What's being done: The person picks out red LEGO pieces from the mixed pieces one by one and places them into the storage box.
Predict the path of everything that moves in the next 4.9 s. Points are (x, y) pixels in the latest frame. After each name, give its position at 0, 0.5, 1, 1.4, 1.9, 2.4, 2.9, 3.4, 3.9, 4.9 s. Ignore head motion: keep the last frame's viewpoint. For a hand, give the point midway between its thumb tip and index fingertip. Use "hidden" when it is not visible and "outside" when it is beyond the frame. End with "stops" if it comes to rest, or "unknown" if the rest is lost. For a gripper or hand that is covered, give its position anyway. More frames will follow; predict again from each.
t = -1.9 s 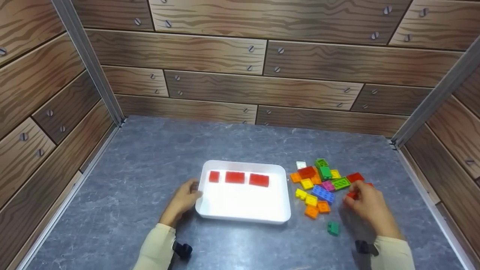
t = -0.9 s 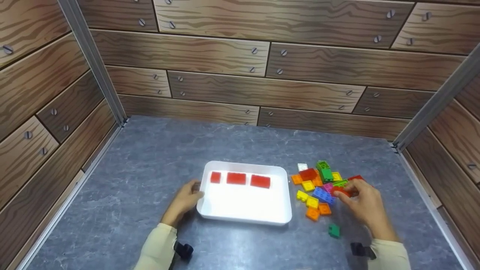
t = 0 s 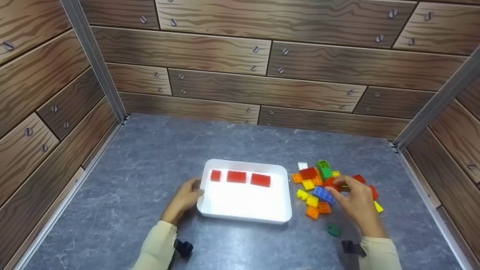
red sloped LEGO brick: (332, 184) (306, 168) (295, 164) (286, 159) (279, 155) (266, 150) (259, 161) (255, 176) (252, 186) (258, 194)
right hand: (334, 188) (309, 174) (301, 171) (292, 166) (284, 161) (271, 157) (263, 166) (256, 180) (258, 192) (263, 198)

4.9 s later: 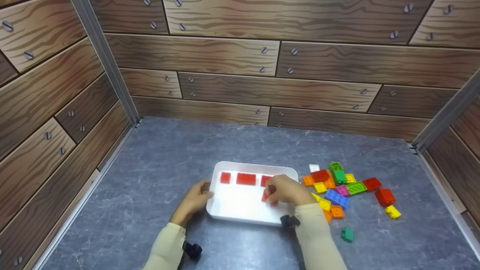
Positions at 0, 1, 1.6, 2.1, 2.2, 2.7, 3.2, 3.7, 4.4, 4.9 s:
tall red LEGO brick: (385, 197) (385, 197) (385, 197) (385, 197) (385, 197) (385, 197) (385, 197) (385, 197) (385, 194) (389, 180)
right hand: (273, 201) (276, 179) (311, 173) (323, 183) (321, 183) (338, 184) (364, 185) (393, 183) (385, 193) (388, 178)

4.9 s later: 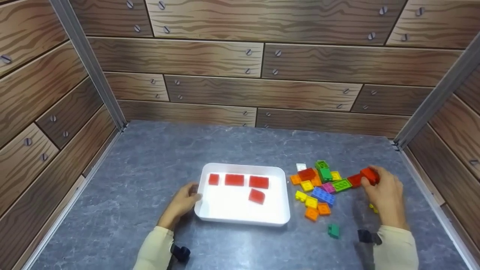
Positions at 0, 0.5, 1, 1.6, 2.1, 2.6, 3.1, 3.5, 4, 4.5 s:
tall red LEGO brick: (370, 175) (361, 170) (342, 165) (323, 162) (299, 159) (290, 156) (279, 174) (276, 186) (273, 194) (273, 195)
right hand: (371, 174) (361, 169) (342, 163) (323, 161) (303, 160) (293, 157) (282, 175) (279, 189) (277, 196) (276, 196)

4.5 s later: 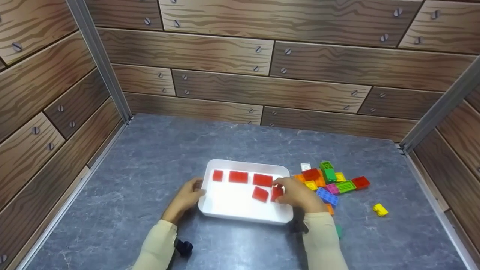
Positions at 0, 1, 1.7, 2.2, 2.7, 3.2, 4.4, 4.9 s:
red rounded LEGO brick: (311, 175) (311, 175) (311, 175) (311, 174) (310, 175) (312, 168) (313, 180) (291, 171)
right hand: (280, 195) (322, 180) (321, 168) (314, 173) (311, 176) (314, 169) (315, 180) (299, 180)

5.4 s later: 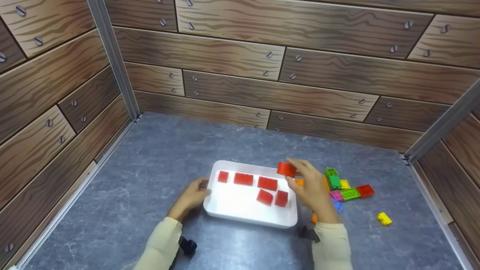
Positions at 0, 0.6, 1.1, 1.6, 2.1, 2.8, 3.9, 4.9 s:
red rounded LEGO brick: (287, 170) (274, 167) (257, 162) (242, 164) (244, 184) (245, 195) stops
right hand: (291, 170) (279, 171) (263, 165) (248, 167) (250, 188) (252, 198) (270, 178) (315, 193)

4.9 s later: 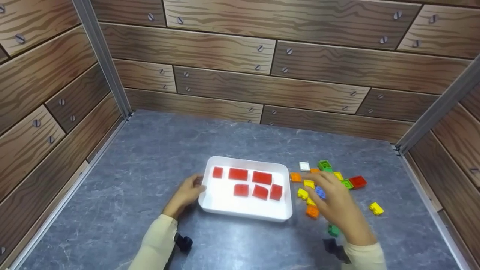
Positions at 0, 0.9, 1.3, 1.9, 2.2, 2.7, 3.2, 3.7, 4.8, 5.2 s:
red rectangular LEGO brick: (358, 182) (358, 182) (358, 182) (357, 181) (354, 183) (359, 191) (362, 184) (360, 179) (323, 165) (308, 162)
right hand: (308, 185) (345, 176) (358, 178) (359, 180) (359, 187) (361, 194) (364, 187) (356, 180) (329, 171) (316, 169)

